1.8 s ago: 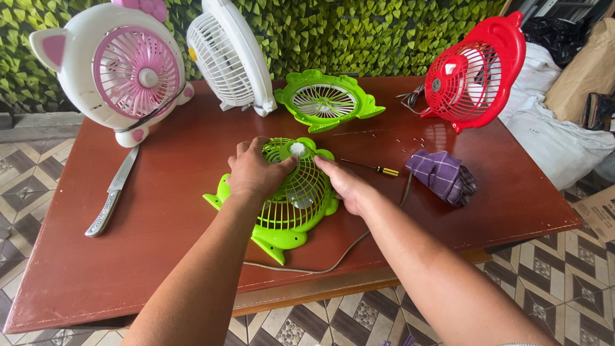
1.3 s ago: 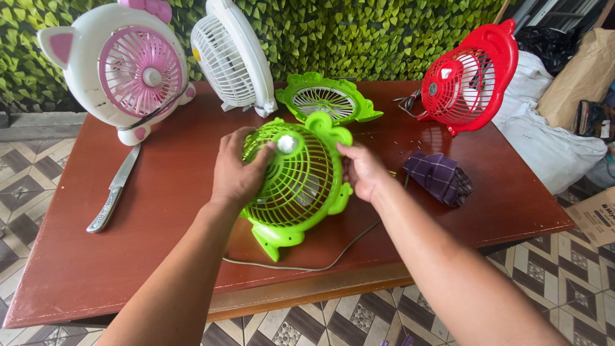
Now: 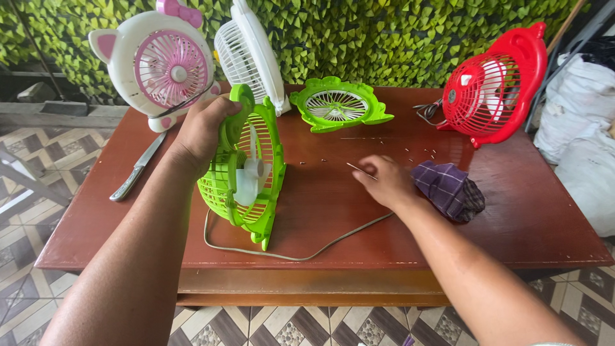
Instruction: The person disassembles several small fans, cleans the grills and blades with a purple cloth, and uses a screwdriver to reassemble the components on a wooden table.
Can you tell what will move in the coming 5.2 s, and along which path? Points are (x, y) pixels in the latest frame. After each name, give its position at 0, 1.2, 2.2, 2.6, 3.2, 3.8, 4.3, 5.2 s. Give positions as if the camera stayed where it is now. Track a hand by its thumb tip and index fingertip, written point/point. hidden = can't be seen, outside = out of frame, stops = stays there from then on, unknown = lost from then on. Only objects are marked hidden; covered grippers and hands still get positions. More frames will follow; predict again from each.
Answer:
green frog-shaped fan housing: (244, 171) (237, 179) (264, 179) (260, 182) (256, 190) (260, 194) (257, 190) (259, 185)
translucent three-blade fan propeller: (252, 173) (259, 177) (290, 181) (289, 178) (286, 176) (289, 182) (282, 174) (327, 148)
yellow and black screwdriver: (369, 175) (390, 185) stops
left hand: (233, 104)/(247, 107) (212, 151)/(209, 125) (275, 192)/(291, 168) (280, 198)/(287, 167) (285, 171)/(269, 181) (277, 177)/(285, 176) (281, 157)/(287, 170) (292, 141)/(307, 149)
right hand: (358, 176)/(365, 165) (266, 178)/(281, 175) (317, 184)/(304, 147) (314, 185)/(310, 182) (293, 168)/(293, 184) (283, 172)/(280, 184) (284, 164)/(279, 172) (331, 156)/(340, 145)

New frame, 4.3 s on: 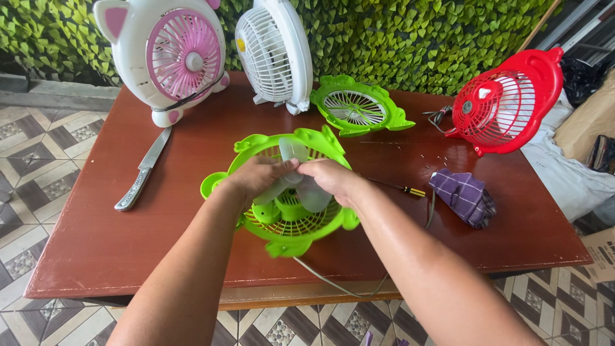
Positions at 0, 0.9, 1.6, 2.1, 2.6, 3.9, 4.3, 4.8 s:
green frog-shaped fan housing: (286, 200) (326, 200) (289, 207) (300, 199) stops
translucent three-blade fan propeller: (293, 177) (355, 152) (253, 137) (255, 144) (279, 129) (354, 101) (328, 106) (306, 116)
purple checked cloth: (463, 197) (463, 197) (463, 197) (463, 197) (460, 185) (427, 77) (376, 73) (356, 113)
left hand: (295, 159)/(296, 172) (317, 143)/(327, 152) (256, 148)/(243, 122) (253, 151)/(248, 131) (258, 125)/(269, 115) (356, 80)/(372, 69) (284, 62)/(338, 75) (312, 97)/(318, 97)
right hand: (296, 165)/(288, 174) (357, 161)/(371, 151) (288, 201)/(279, 189) (296, 174)/(303, 172) (433, 195)/(447, 172) (392, 71)/(401, 22) (367, 56)/(384, 9) (347, 99)/(358, 60)

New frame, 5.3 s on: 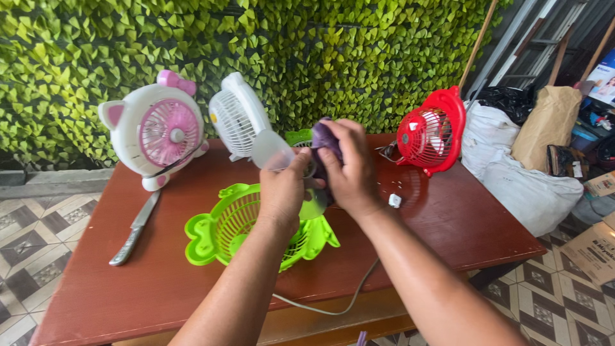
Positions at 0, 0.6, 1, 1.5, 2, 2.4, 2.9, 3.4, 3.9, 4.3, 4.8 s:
translucent three-blade fan propeller: (300, 165) (333, 160) (332, 144) (306, 160) (296, 158) (290, 160) (266, 168) (279, 155) (270, 162) (277, 179) (310, 182)
purple checked cloth: (325, 154) (396, 139) (398, 118) (309, 137) (300, 132) (299, 147) (282, 166) (296, 173) (249, 139) (266, 165) (344, 169)
left hand: (303, 151)/(305, 153) (337, 144)/(341, 148) (328, 127)/(339, 134) (303, 138)/(313, 140) (293, 139)/(302, 146) (284, 141)/(296, 150) (287, 163)/(293, 176) (256, 157)/(259, 134) (278, 152)/(288, 144) (270, 159)/(288, 163) (305, 163)/(319, 170)
right hand: (322, 148)/(328, 124) (377, 125)/(381, 105) (396, 94)/(400, 80) (330, 125)/(338, 105) (312, 124)/(317, 102) (307, 134)/(313, 112) (276, 153)/(274, 121) (313, 128)/(316, 123) (279, 124)/(282, 104) (283, 149)/(279, 135) (327, 137)/(325, 124)

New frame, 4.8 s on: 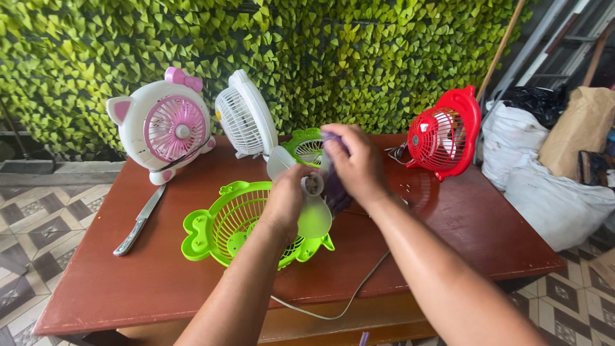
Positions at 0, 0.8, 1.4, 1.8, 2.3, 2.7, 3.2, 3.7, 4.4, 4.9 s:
translucent three-blade fan propeller: (311, 185) (328, 184) (258, 168) (240, 169) (224, 159) (216, 163) (222, 162) stops
purple checked cloth: (334, 175) (354, 176) (261, 151) (250, 164) (245, 146) (243, 150) (252, 139) (231, 141) (243, 134) (235, 140)
left hand: (306, 165)/(321, 172) (325, 168)/(338, 166) (264, 163)/(272, 153) (240, 169)/(250, 154) (237, 162)/(240, 154) (226, 165)/(229, 156) (233, 165)/(238, 159) (229, 158)/(234, 149) (226, 155)/(225, 142) (228, 160)/(227, 142)
right hand: (327, 140)/(326, 127) (344, 141)/(343, 127) (259, 130)/(255, 115) (235, 123)/(233, 108) (225, 109)/(224, 97) (221, 112)/(221, 102) (236, 105)/(236, 95) (225, 124)/(221, 102) (236, 108)/(232, 85) (233, 117)/(226, 95)

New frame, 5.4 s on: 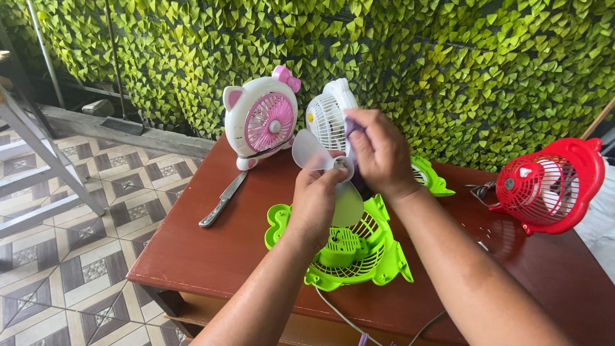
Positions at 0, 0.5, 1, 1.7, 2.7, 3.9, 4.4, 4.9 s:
translucent three-blade fan propeller: (338, 170) (331, 173) (306, 160) (372, 191) (338, 157) (354, 155) (347, 163) (340, 164)
purple checked cloth: (355, 154) (369, 168) (349, 188) (400, 186) (365, 171) (384, 182) (374, 178) (367, 170)
left hand: (342, 170)/(346, 154) (330, 174)/(340, 160) (291, 147)/(300, 151) (370, 161)/(397, 165) (336, 148)/(344, 144) (348, 149)/(355, 140) (344, 156)/(348, 147) (336, 158)/(340, 149)
right hand: (354, 130)/(350, 112) (352, 131)/(350, 118) (351, 136)/(336, 123) (395, 160)/(394, 139) (357, 147)/(372, 131) (377, 161)/(378, 144) (371, 154)/(369, 139) (367, 141)/(365, 124)

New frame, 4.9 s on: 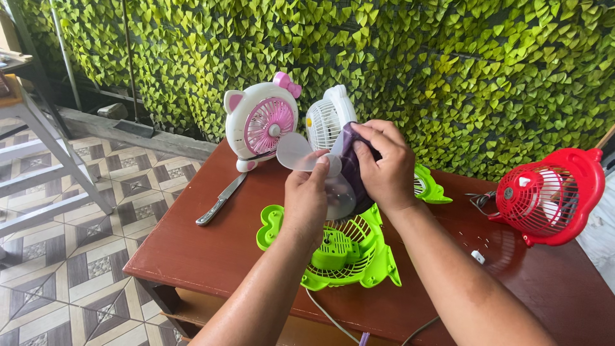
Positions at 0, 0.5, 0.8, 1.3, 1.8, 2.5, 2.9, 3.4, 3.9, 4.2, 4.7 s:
translucent three-blade fan propeller: (329, 165) (331, 159) (329, 158) (316, 147) (330, 168) (321, 171) (327, 176) (318, 172) (321, 170) (326, 174) (310, 150)
purple checked cloth: (354, 171) (350, 179) (353, 170) (339, 206) (359, 181) (347, 176) (349, 175) (351, 185) (349, 186) (358, 179) (332, 149)
left hand: (324, 160)/(330, 151) (326, 153)/(334, 145) (322, 152)/(329, 143) (306, 141)/(317, 133) (330, 161)/(336, 156) (339, 173)/(333, 157) (339, 181)/(334, 174) (326, 176)/(326, 167) (337, 186)/(333, 175) (335, 178)/(328, 161) (319, 153)/(319, 141)
right hand: (354, 143)/(352, 126) (354, 153)/(350, 136) (351, 142)/(349, 125) (347, 167)/(333, 160) (357, 134)/(350, 127) (330, 155)/(324, 145) (327, 157)/(322, 143) (327, 159)/(320, 149) (327, 155)/(323, 143) (348, 145)/(343, 134) (324, 159)/(327, 132)

